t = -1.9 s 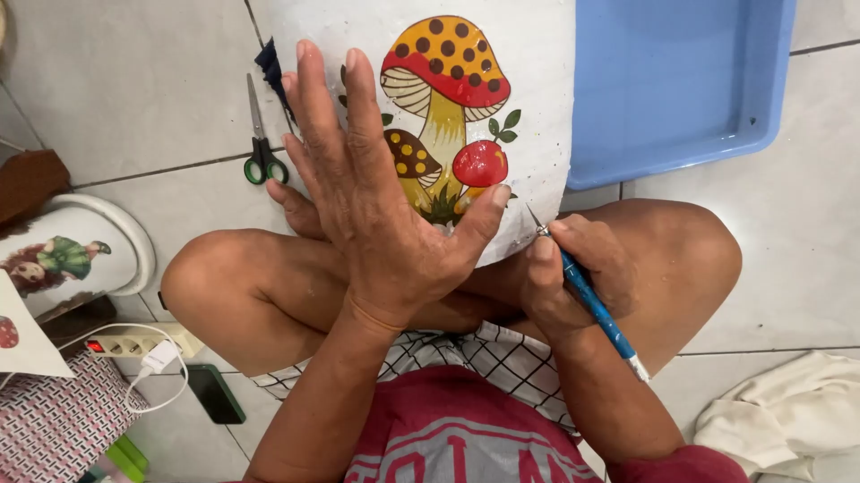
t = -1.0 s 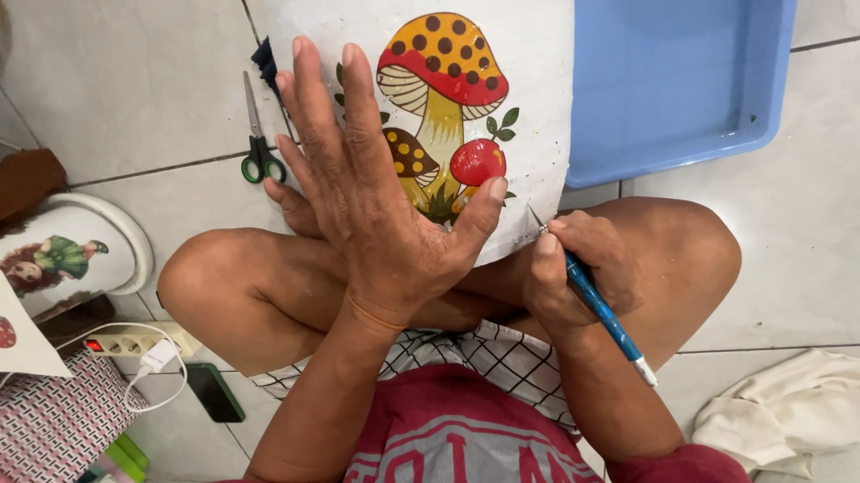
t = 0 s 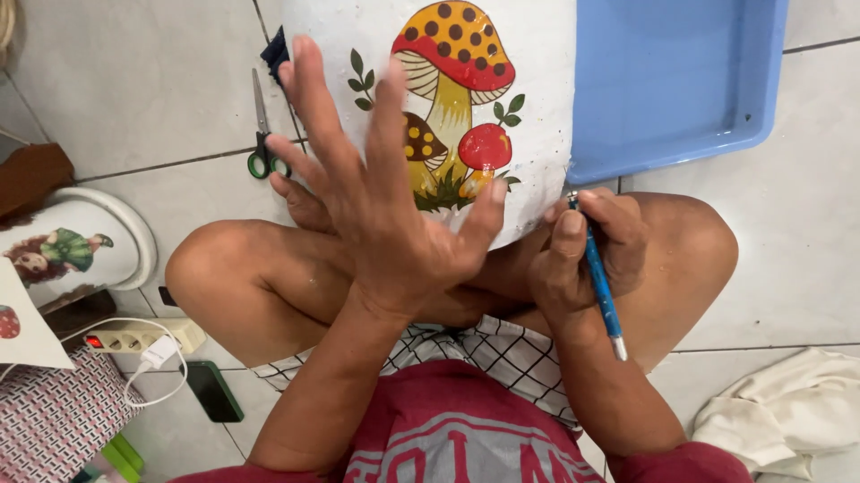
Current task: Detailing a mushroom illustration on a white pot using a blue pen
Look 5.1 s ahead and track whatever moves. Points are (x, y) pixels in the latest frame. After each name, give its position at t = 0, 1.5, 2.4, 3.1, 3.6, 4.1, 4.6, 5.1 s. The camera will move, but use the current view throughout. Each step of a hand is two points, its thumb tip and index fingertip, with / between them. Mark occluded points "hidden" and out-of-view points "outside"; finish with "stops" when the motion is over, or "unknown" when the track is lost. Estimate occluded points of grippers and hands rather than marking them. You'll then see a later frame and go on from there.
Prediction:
blue pen-style craft knife: (598, 275) (642, 362) (665, 242) (667, 249) (670, 242) (670, 233) (671, 266) (647, 250)
left hand: (501, 176)/(395, 71) (494, 336)/(524, 333) (278, 244)/(321, 218) (300, 256)/(343, 273) unknown
right hand: (574, 213)/(587, 201) (575, 341)/(569, 328) (610, 208)/(605, 197) (611, 213)/(605, 203) (606, 207)/(604, 201) (613, 203)/(611, 192) (590, 213)/(598, 190) (561, 199)/(570, 191)

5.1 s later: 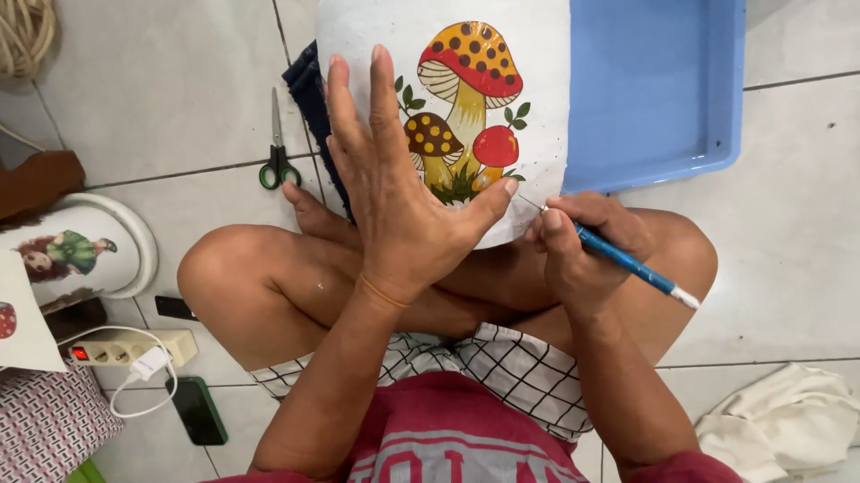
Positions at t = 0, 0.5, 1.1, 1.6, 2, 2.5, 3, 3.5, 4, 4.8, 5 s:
blue pen-style craft knife: (613, 254) (574, 277) (573, 274) (568, 275) (565, 278) (575, 290) (600, 246) (600, 244) (602, 246) stops
right hand: (547, 213)/(554, 207) (530, 223)/(544, 217) (523, 221)/(536, 210) (523, 220)/(535, 215) (525, 224)/(536, 218) (529, 236)/(543, 229) (532, 217)/(545, 206) (531, 217)/(543, 205) (530, 218)/(541, 204) (535, 221)/(546, 207) (538, 221)/(550, 210)

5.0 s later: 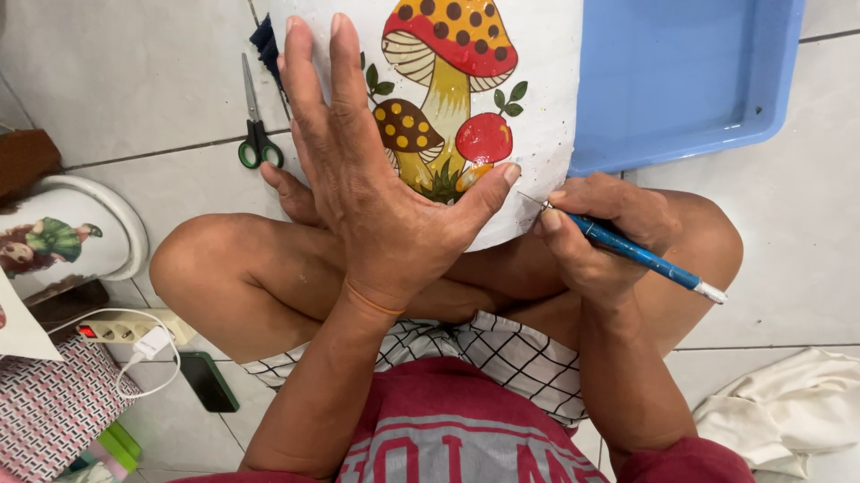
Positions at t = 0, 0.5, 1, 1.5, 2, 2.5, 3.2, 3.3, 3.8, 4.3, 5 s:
blue pen-style craft knife: (625, 248) (626, 250) (643, 262) (626, 255) (628, 254) (638, 254) (617, 264) (616, 264) (618, 263) (620, 265) (686, 314)
left hand: (512, 160)/(342, 41) (516, 159)/(348, 44) (520, 156)/(352, 49) (520, 154)/(359, 46) (526, 156)/(359, 45) (514, 166)/(365, 43) (512, 162)/(369, 43) (512, 162)/(368, 43) (511, 165)/(367, 42) (511, 162)/(368, 45) (568, 349)/(535, 282)
right hand: (543, 215)/(557, 203) (549, 212)/(565, 199) (566, 217)/(581, 211) (547, 209)/(558, 203) (552, 210)/(562, 202) (565, 205)/(582, 197) (544, 206)/(558, 200) (546, 204)/(558, 200) (542, 208)/(556, 202) (546, 207)/(559, 205) (604, 274)/(609, 269)

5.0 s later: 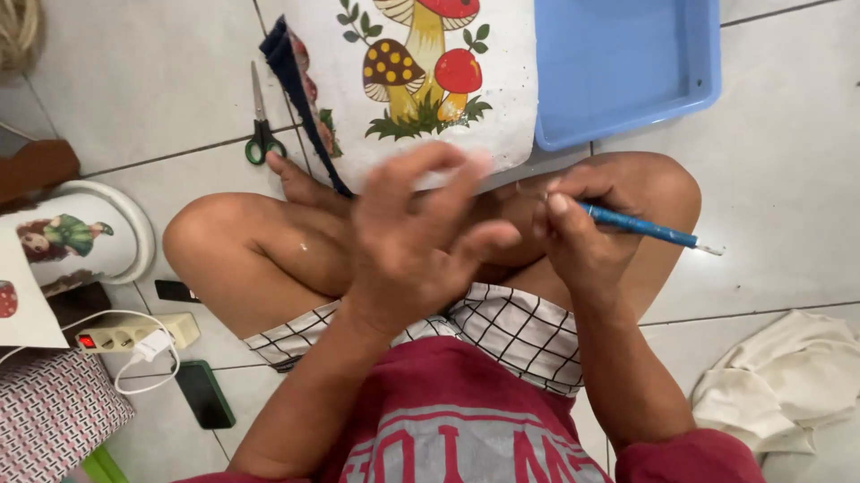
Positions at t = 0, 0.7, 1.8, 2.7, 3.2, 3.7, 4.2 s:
blue pen-style craft knife: (629, 224) (646, 233) (572, 159) (560, 282) (548, 274) (662, 217) (657, 189)
left hand: (519, 225)/(485, 159) (541, 201)/(560, 147) (446, 222)/(443, 214) (464, 260)/(463, 248) (433, 263)/(441, 262) (320, 191)/(335, 195) outside/(265, 19)
right hand: (558, 200)/(562, 194) (599, 195)/(597, 191) (520, 99)/(540, 73) (464, 248)/(489, 226) (462, 261)/(468, 232) (646, 162)/(622, 137) (637, 135)/(611, 116)

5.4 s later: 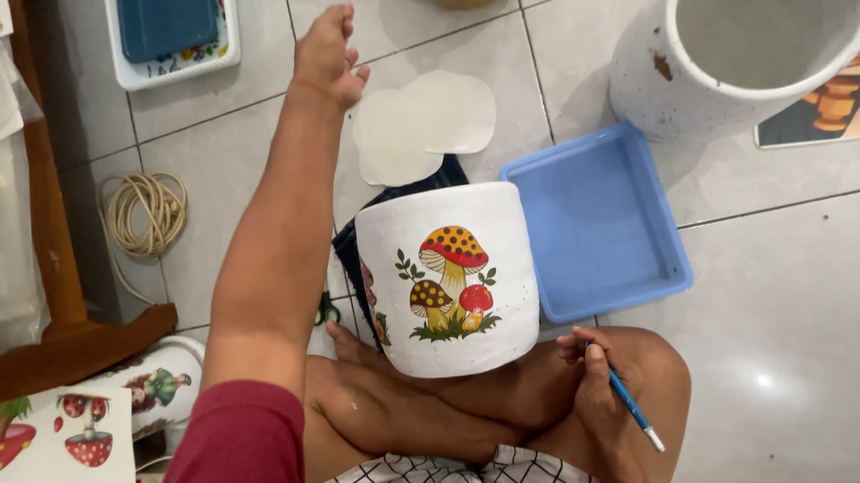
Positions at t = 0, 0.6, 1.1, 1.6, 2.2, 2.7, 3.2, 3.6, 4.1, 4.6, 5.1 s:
blue pen-style craft knife: (622, 393) (627, 391) (589, 422) (585, 429) (592, 413) (547, 399) (535, 393) (520, 398) (520, 401) (528, 400) (542, 402)
left hand: (340, 8)/(349, 22) (289, 177)/(312, 176) (504, 364)/(490, 315) (490, 361)/(488, 320) (473, 327)/(437, 280) (484, 318)/(427, 246) (483, 317)/(434, 245) (484, 316)/(443, 244) (482, 315)/(448, 247) (483, 314)/(444, 247) (481, 319)/(440, 263)
right hand: (594, 348)/(576, 332) (604, 350)/(610, 324) (572, 378)/(574, 370) (565, 380)/(560, 361) (575, 369)/(574, 354) (511, 360)/(522, 351) (502, 351)/(511, 343) (498, 349)/(508, 347) (499, 352)/(507, 351) (500, 353)/(512, 350) (519, 355)/(523, 354)

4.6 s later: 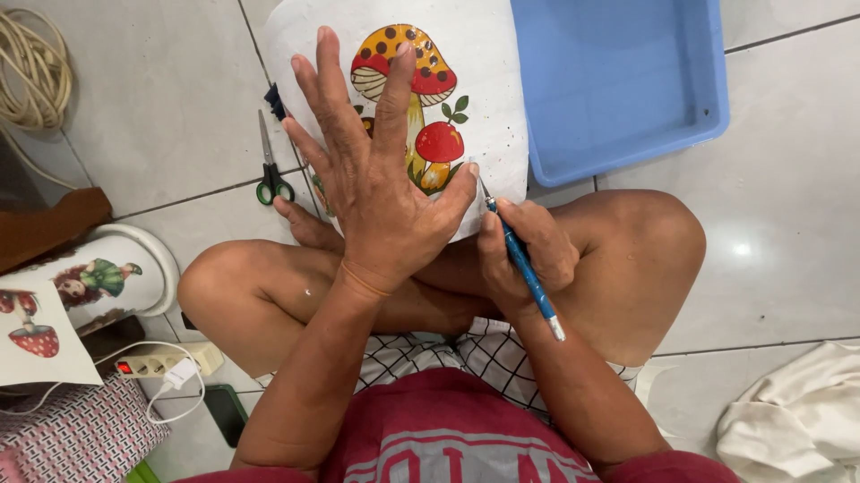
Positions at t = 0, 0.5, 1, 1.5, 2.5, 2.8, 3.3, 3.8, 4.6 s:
blue pen-style craft knife: (523, 263) (540, 265) (556, 268) (546, 259) (517, 273) (518, 272) (510, 281) (507, 295) (572, 210)
left hand: (470, 166)/(406, 56) (464, 164)/(396, 73) (492, 223)/(468, 172) (459, 212)/(446, 164) (447, 212)/(445, 163) (447, 213)/(447, 163) (449, 211)/(448, 162) (449, 214)/(449, 165) (454, 209)/(449, 164)
right hand: (490, 211)/(504, 204) (513, 212)/(519, 208) (507, 230)/(515, 217) (495, 215)/(506, 205) (478, 222)/(487, 215) (478, 220)/(489, 216) (479, 224)/(485, 223) (481, 237)/(486, 236) (498, 204)/(498, 189)

